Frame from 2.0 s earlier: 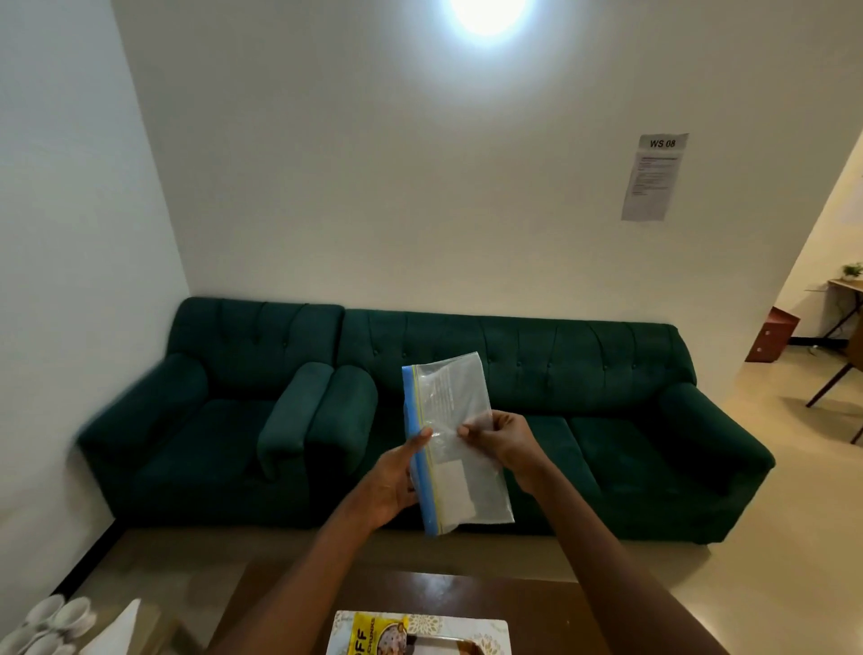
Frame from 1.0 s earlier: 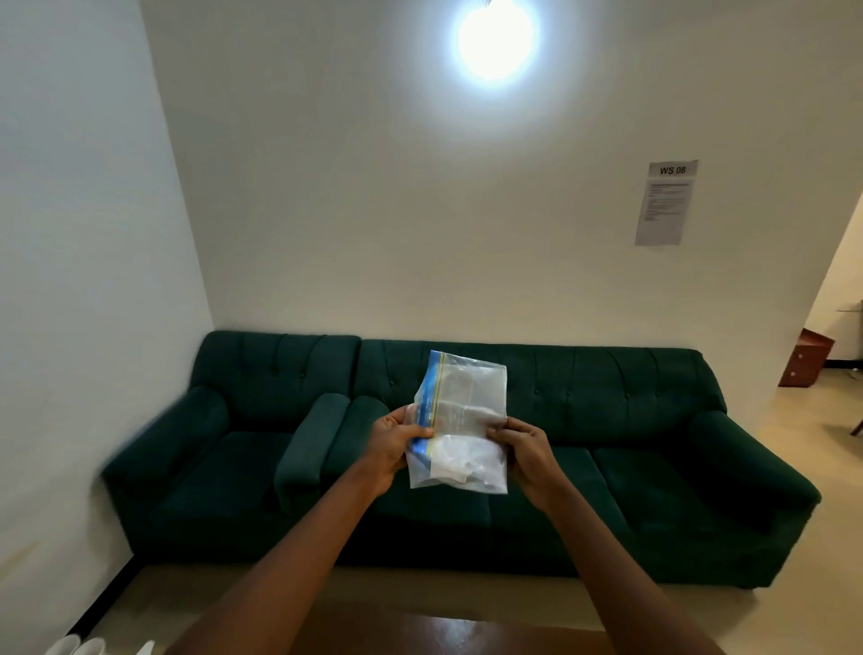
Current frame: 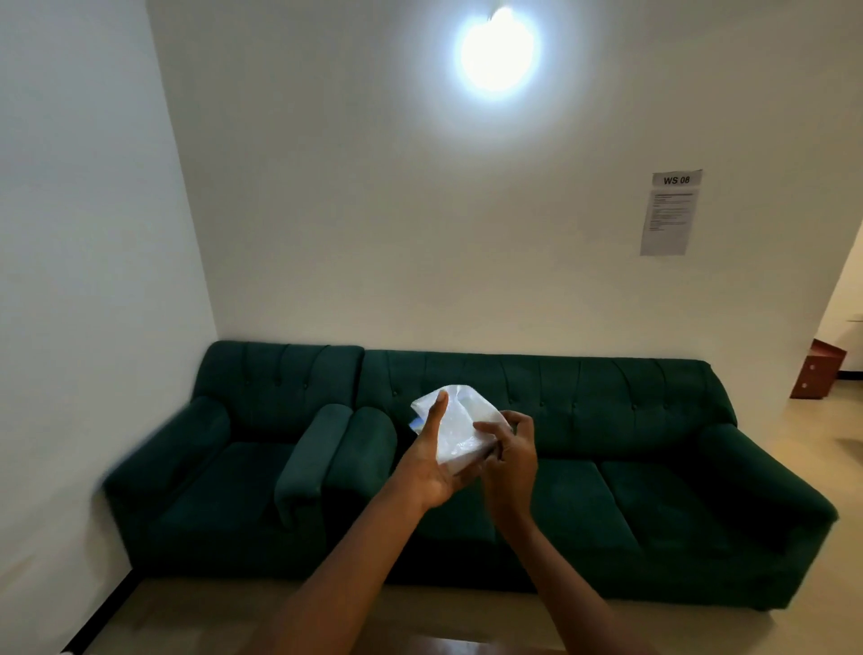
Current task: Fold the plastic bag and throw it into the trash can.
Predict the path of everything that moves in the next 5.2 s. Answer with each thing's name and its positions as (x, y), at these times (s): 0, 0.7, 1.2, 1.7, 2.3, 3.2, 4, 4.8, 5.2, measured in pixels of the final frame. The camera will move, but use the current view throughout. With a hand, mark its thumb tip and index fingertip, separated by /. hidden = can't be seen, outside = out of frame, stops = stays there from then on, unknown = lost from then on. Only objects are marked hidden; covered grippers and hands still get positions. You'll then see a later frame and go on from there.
clear zip bag with blue seal: (458, 424) (459, 453) (468, 434) (487, 472) (687, 591) outside outside hidden hidden
left hand: (450, 400)/(472, 425) (446, 460)/(449, 448) (424, 422)/(448, 447) (492, 455)/(499, 467) (682, 586)/(674, 582) outside outside outside outside
right hand: (500, 453)/(481, 428) (469, 456)/(467, 435) (490, 457)/(475, 435) (524, 490)/(499, 466) (717, 629)/(729, 614) outside outside outside outside

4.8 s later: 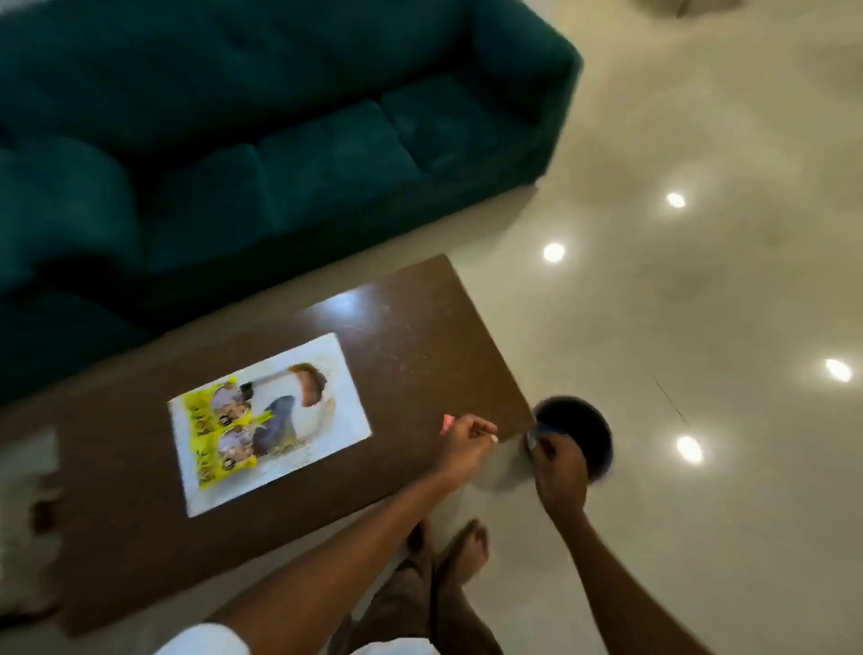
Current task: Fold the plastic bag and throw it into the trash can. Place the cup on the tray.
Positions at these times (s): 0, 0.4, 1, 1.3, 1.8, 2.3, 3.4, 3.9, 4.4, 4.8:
left hand: (490, 442)/(491, 435) (268, 467)/(272, 457) outside outside outside outside outside outside outside outside
right hand: (541, 449)/(539, 450) (375, 421)/(373, 419) outside outside outside outside outside outside outside outside

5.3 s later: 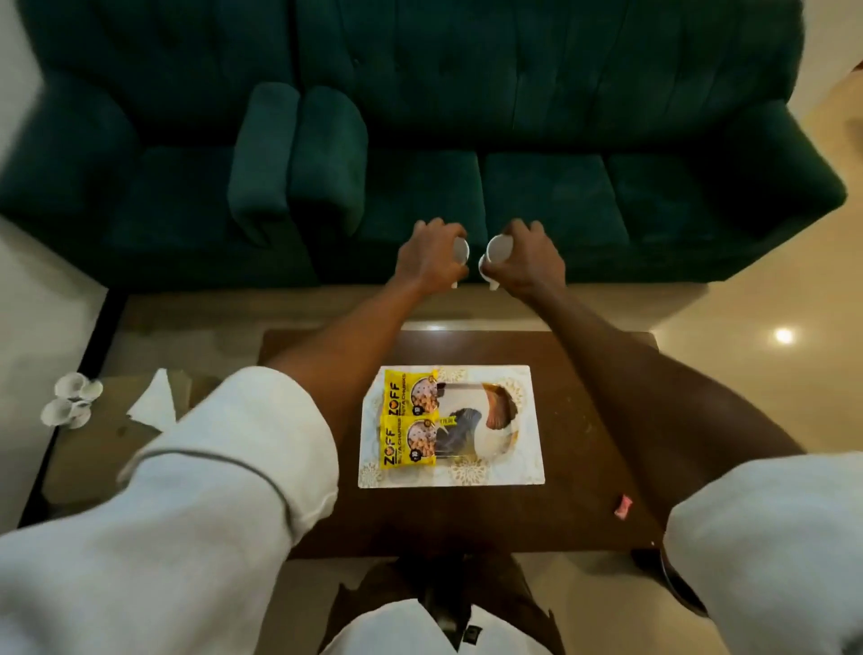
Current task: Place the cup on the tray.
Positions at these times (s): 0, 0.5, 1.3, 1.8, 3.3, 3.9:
small white cup: (458, 254) (448, 392) stops
small white cup: (498, 253) (469, 386) (468, 390) stops
left hand: (468, 276)/(462, 243) (451, 401)/(452, 379) (453, 404)/(444, 371) (387, 301)/(339, 261) outside (28, 413)/outside
right hand: (479, 273)/(505, 247) (457, 395)/(475, 375) (451, 401)/(473, 374) (431, 292)/(453, 247) outside (24, 400)/outside

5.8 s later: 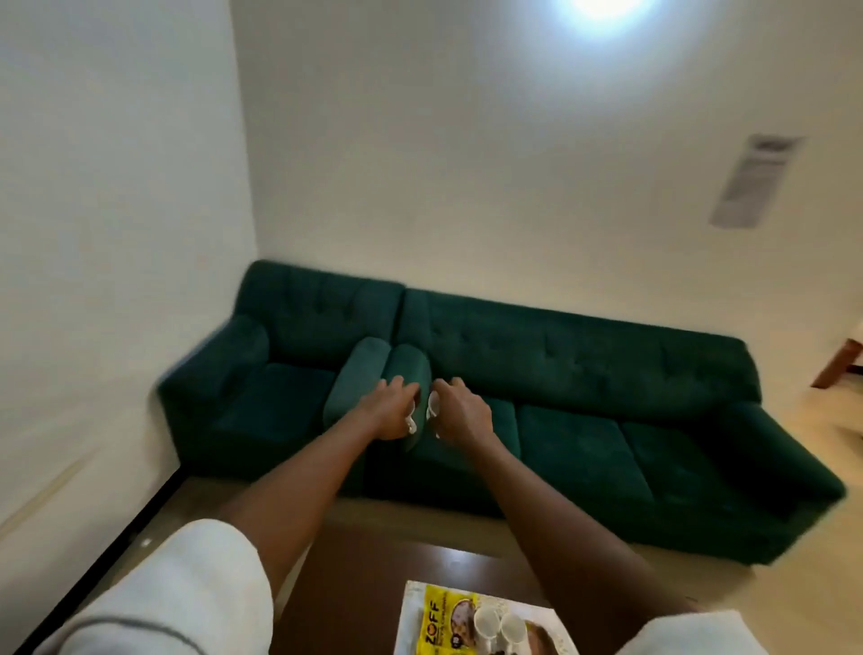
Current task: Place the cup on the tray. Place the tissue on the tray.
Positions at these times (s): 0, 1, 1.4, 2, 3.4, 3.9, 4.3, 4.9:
small white cup: (410, 416) (553, 475) outside outside stops
small white cup: (434, 405) (572, 476) outside outside outside stops
left hand: (416, 419)/(419, 391) (551, 497)/(557, 467) outside/(504, 654) outside (461, 535)/(458, 487) (220, 312)/(193, 255) (117, 354)/(71, 295) (183, 578)/(166, 568)
right hand: (448, 382)/(450, 366) (574, 496)/(579, 469) outside/(528, 641) outside/(517, 650) (478, 486)/(488, 472) (305, 305)/(326, 257) (154, 316)/(188, 266) (187, 561)/(216, 541)

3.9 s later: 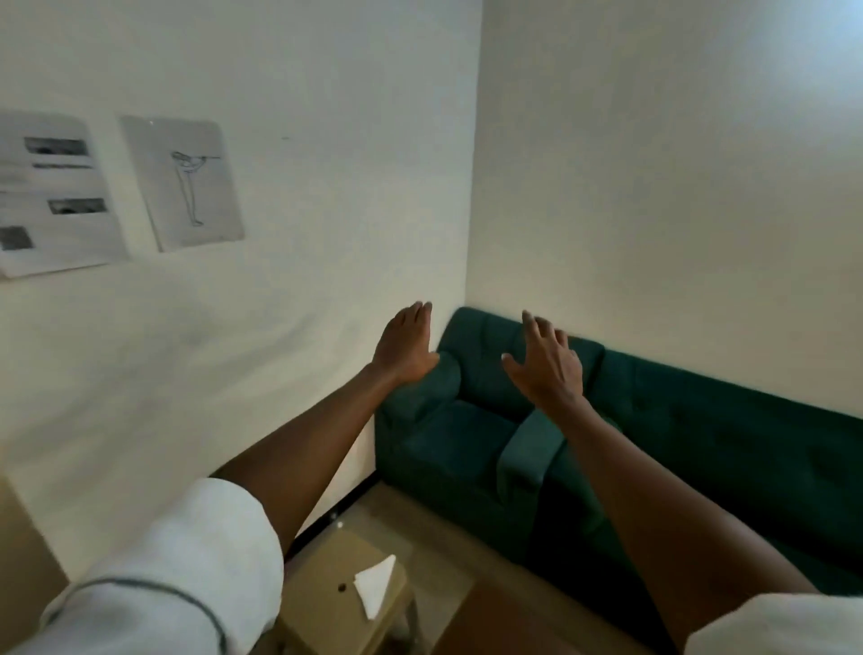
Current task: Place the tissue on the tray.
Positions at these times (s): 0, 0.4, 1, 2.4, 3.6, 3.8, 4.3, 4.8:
white triangular folded tissue: (375, 585) (375, 585) (375, 576) (427, 585) outside outside outside outside
left hand: (434, 352)/(424, 302) (360, 371)/(343, 324) (361, 572)/(352, 556) (410, 553)/(395, 549) outside outside outside outside
right hand: (505, 357)/(531, 314) (388, 347)/(418, 310) (367, 558)/(389, 550) (417, 565)/(424, 566) outside outside outside outside

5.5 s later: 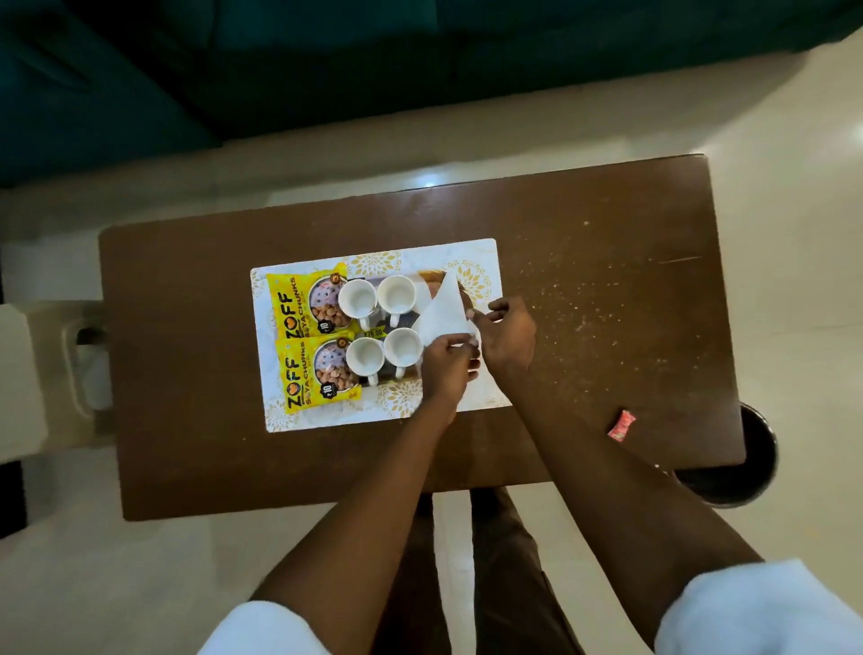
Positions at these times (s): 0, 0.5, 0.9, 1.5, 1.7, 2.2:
small pink wrapped candy: (622, 425) (622, 425) (622, 425) (602, 397) (549, 355) (495, 319)
left hand: (474, 341)/(474, 338) (698, 283)/(683, 276) (625, 415)/(622, 416) (603, 410)/(596, 396) (551, 362)/(544, 354) (500, 329)/(495, 324)
right hand: (476, 307)/(495, 307) (709, 293)/(716, 294) (667, 415)/(661, 419) (616, 407)/(615, 401) (565, 365)/(563, 355) (511, 330)/(508, 317)

